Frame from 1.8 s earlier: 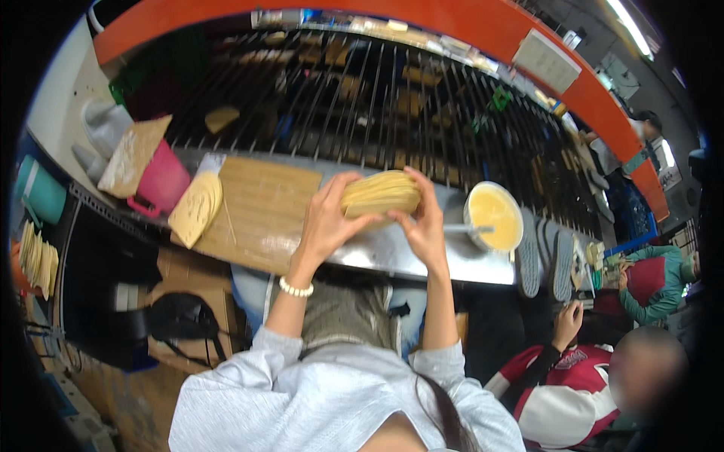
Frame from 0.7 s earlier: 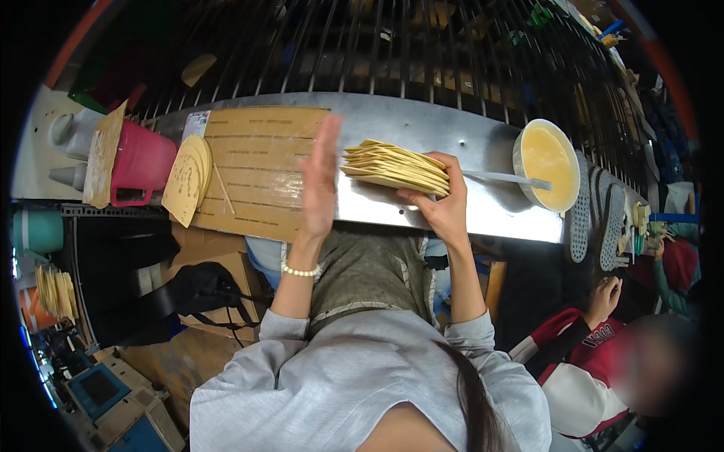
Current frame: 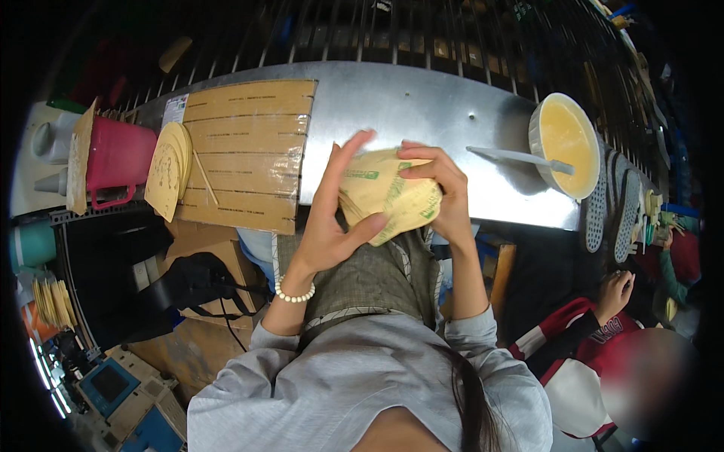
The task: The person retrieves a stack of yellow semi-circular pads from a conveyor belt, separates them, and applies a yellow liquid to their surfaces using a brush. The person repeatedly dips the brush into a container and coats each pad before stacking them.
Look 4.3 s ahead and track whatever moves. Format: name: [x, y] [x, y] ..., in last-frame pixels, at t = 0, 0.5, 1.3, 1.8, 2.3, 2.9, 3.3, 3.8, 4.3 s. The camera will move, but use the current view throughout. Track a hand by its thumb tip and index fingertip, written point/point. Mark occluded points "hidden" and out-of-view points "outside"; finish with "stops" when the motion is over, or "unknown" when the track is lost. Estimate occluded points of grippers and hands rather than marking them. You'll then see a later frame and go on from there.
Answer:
thick stack of yellow pads with green print: [388, 194] [379, 239] [294, 253] [312, 234] [285, 245] [291, 244] [283, 248] [310, 232] [359, 226]
left hand: [385, 204]/[352, 131] [322, 245]/[371, 212] [336, 257]/[363, 198] [329, 245]/[356, 197] [329, 247]/[341, 188] [320, 245]/[338, 189] [342, 234]/[360, 189] [329, 208]/[364, 172] [365, 212]/[386, 162]
right hand: [392, 200]/[398, 176] [424, 168]/[417, 134] [352, 263]/[371, 173] [382, 244]/[386, 162] [337, 266]/[369, 167] [364, 254]/[388, 155] [329, 269]/[372, 161] [346, 271]/[354, 209] [374, 240]/[400, 207]

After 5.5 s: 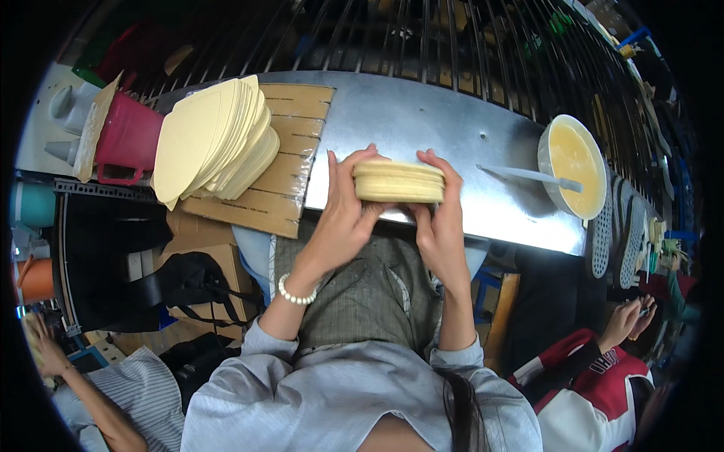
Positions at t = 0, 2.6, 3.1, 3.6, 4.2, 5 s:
thick stack of yellow pads with green print: [398, 183] [351, 131] stops
small bunch of yellow pads: hidden [184, 147] [192, 141] [182, 124] [339, 209] [438, 164]
right hand: [416, 198]/[433, 155] [205, 191]/[181, 140] [223, 169]/[211, 92] [210, 142]/[192, 57] [378, 223]/[397, 170] [471, 185]/[480, 166]

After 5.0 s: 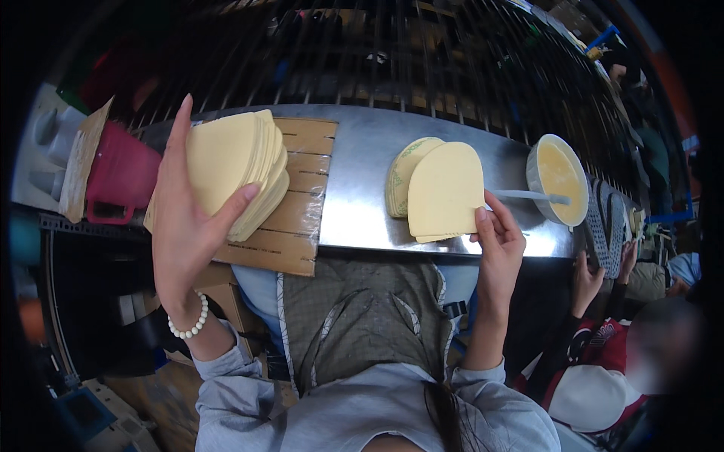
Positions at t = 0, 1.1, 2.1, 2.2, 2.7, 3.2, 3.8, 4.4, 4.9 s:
small bunch of yellow pads: [446, 192] [437, 176] [452, 183] stops
small bunch of yellow pads: [221, 162] [118, 199] [368, 208] [356, 204] [385, 229] [397, 229] [407, 228] [426, 221] [415, 224]
left hand: [254, 186]/[187, 101] [71, 241]/[107, 150] [295, 253]/[343, 165] [326, 256]/[352, 187] [361, 260]/[365, 175] [405, 266]/[368, 161] [417, 270]/[372, 168] [424, 275]/[378, 172] [423, 255]/[397, 177]
right hand: [478, 209]/[482, 190] [442, 185]/[450, 169] [382, 288]/[372, 268] [349, 313]/[352, 263] [384, 314]/[410, 199] [390, 325]/[412, 206] [421, 316]/[434, 192] [443, 294]/[441, 183] [390, 307]/[421, 206]

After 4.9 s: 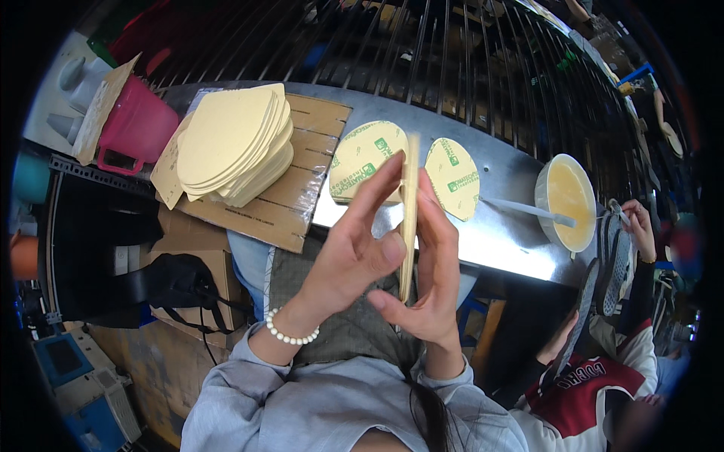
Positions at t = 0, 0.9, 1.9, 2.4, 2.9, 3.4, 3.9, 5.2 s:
small bunch of yellow pads: [408, 217] [437, 180] stops
small bunch of yellow pads: [228, 136] [220, 143] [324, 198] [339, 207] [354, 210] [356, 214] [369, 204] [467, 181]
left hand: [402, 241]/[396, 165] [241, 194]/[188, 163] [260, 202]/[312, 127] [336, 255]/[330, 137] [349, 234]/[318, 136] [331, 260]/[328, 136] [391, 248]/[331, 134] [306, 206]/[304, 144]
right hand: [366, 294]/[414, 196] [244, 158]/[240, 90] [343, 248]/[323, 305] [340, 291]/[375, 196] [408, 277]/[402, 188] [348, 285]/[384, 192] unknown

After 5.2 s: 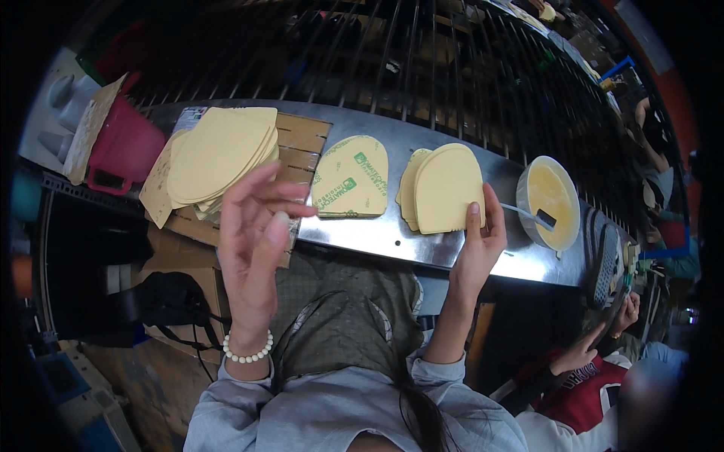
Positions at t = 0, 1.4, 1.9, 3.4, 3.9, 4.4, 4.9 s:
small bunch of yellow pads: hidden [430, 192] [437, 163] hidden hidden hidden hidden
small bunch of yellow pads: [448, 189] [465, 265] [470, 251] [448, 209] [421, 202] [409, 213] [409, 213]
thin bunch of yellow pads: hidden hidden hidden [216, 153] [220, 150] [257, 187] [461, 203]
left hand: [290, 223]/[286, 163] [425, 179]/[435, 150] [440, 167]/[438, 140] [164, 143]/[154, 98] [237, 198]/[181, 127] [259, 241]/[238, 145] [244, 197]/[196, 108]
right hand: [471, 199]/[482, 184] [465, 270]/[471, 258] [466, 260]/[477, 244] [455, 219]/[475, 200] [463, 194]/[482, 182] [478, 213]/[488, 193] [475, 213]/[493, 196]

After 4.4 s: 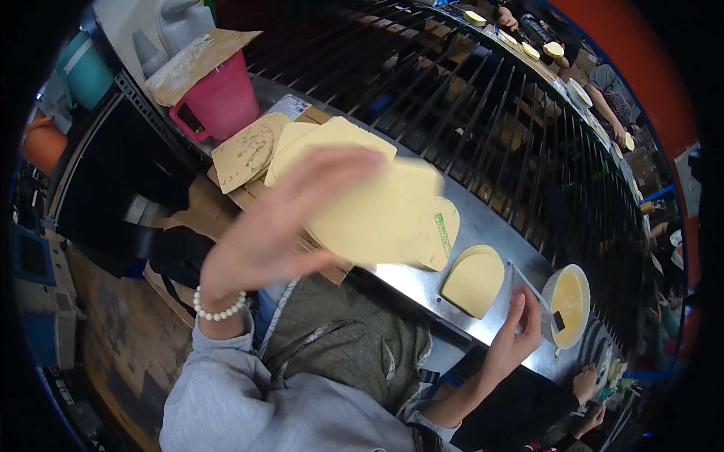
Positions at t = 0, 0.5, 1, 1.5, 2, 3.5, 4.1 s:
thin bunch of yellow pads: [373, 212] [497, 284] [498, 272] [498, 272] [498, 272] hidden hidden
thin bunch of yellow pads: hidden [343, 161] [426, 284] [463, 295] [478, 290] [497, 288] [497, 288]
yellow semicircular pad: hidden hidden [293, 155] [293, 155] [293, 155] [285, 113] [485, 301]
left hand: [344, 256]/[381, 172] [332, 209]/[328, 108] [365, 301]/[430, 222] [419, 279]/[437, 231] [377, 242]/[396, 202] [258, 132]/[262, 114] [332, 197]/[347, 94]
right hand: [512, 297]/[524, 283] [507, 296]/[524, 287] [470, 309]/[507, 269] [473, 289]/[481, 264] [496, 297]/[510, 282] [501, 297]/[527, 291] [516, 287]/[525, 270]

